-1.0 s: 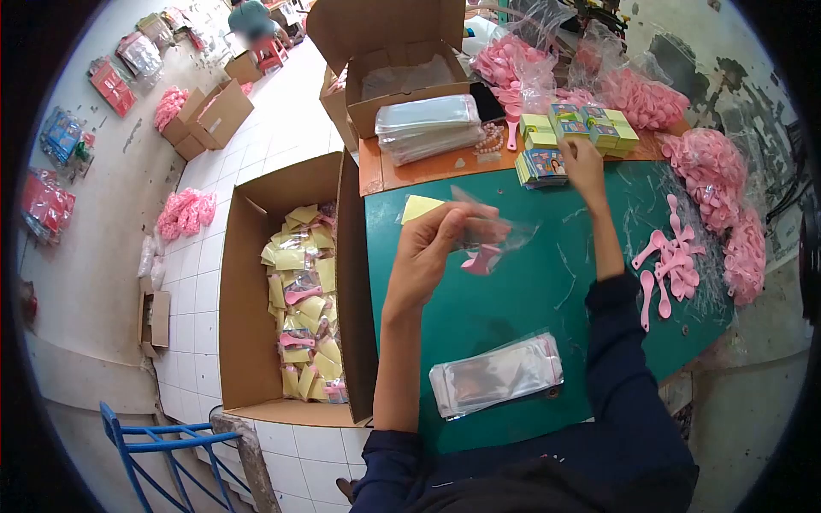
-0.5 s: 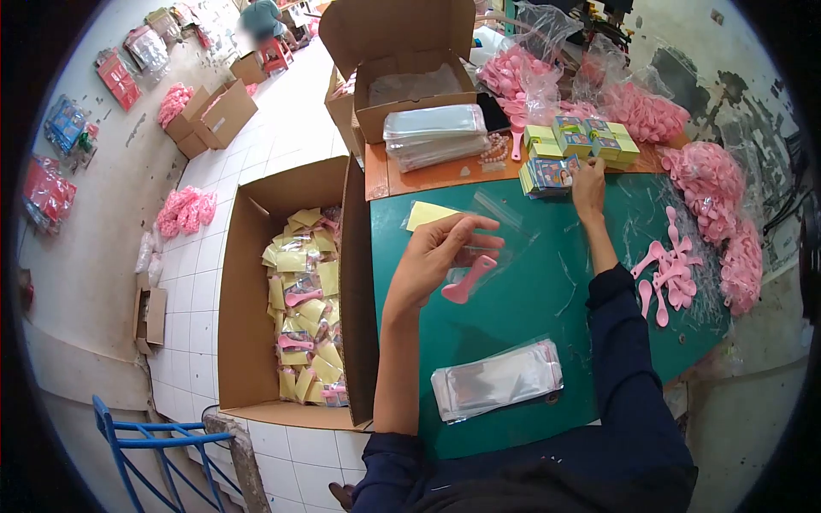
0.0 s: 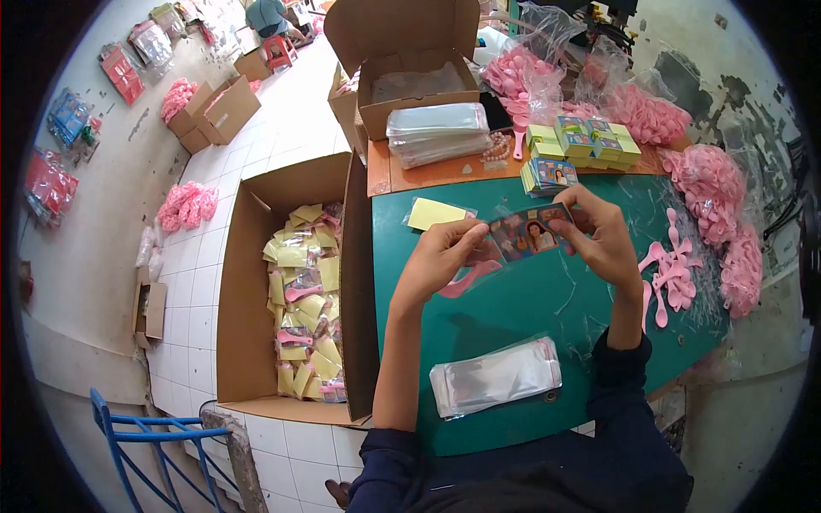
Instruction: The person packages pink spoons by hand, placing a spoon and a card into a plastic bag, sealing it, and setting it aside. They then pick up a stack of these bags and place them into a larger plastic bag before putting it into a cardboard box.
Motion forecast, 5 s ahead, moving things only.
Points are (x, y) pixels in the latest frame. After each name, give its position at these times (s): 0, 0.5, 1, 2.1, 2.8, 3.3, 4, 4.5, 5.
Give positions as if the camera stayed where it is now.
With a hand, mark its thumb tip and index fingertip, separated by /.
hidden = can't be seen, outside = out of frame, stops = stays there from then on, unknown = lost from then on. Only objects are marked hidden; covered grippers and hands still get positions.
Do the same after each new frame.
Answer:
clear plastic bag: (485, 260) (498, 266) (500, 280) (488, 289) (488, 285) (486, 289) (485, 283) stops
pink plastic spoon: (468, 278) (481, 284) (497, 294) hidden (500, 300) (498, 301) (496, 293) (503, 296) (501, 298)
picture card with yellow back: (530, 232) (519, 253) (512, 266) (485, 275) (485, 275) (483, 274) (484, 267) (488, 272) (485, 274)
left hand: (482, 225)/(494, 237) (505, 243)/(512, 232) (515, 264)/(502, 219) (480, 320)/(458, 289) (483, 326)/(468, 293) (477, 322)/(456, 285) (470, 313)/(480, 303) (484, 323)/(476, 315) (478, 309)/(468, 305)
right hand: (556, 221)/(560, 210) (537, 254)/(541, 237) (530, 259)/(537, 250) (510, 336)/(504, 316) (490, 345)/(491, 336) (521, 352)/(525, 343) (500, 317)/(504, 299) (511, 309)/(515, 305) (511, 295)/(516, 295)

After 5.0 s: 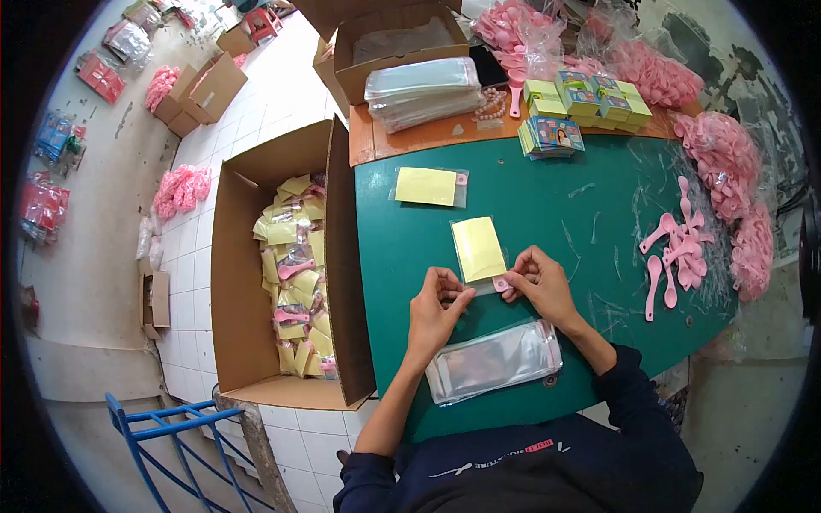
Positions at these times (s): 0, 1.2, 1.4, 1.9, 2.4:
clear plastic bag: (480, 255) (453, 192) stops
pink plastic spoon: (498, 276) (468, 214) stops
picture card with yellow back: (478, 249) (451, 186) stops
pink plastic spoon: (652, 285) (648, 280) (655, 276) (632, 290) (576, 309)
left hand: (471, 289)/(460, 284) (526, 334)/(521, 317) (521, 327)/(516, 316) (520, 333)/(520, 323) (509, 334)/(505, 322)
right hand: (508, 273)/(514, 272) (654, 303)/(659, 298) (652, 303)/(659, 296) (652, 301)/(656, 290) (611, 305)/(614, 297)

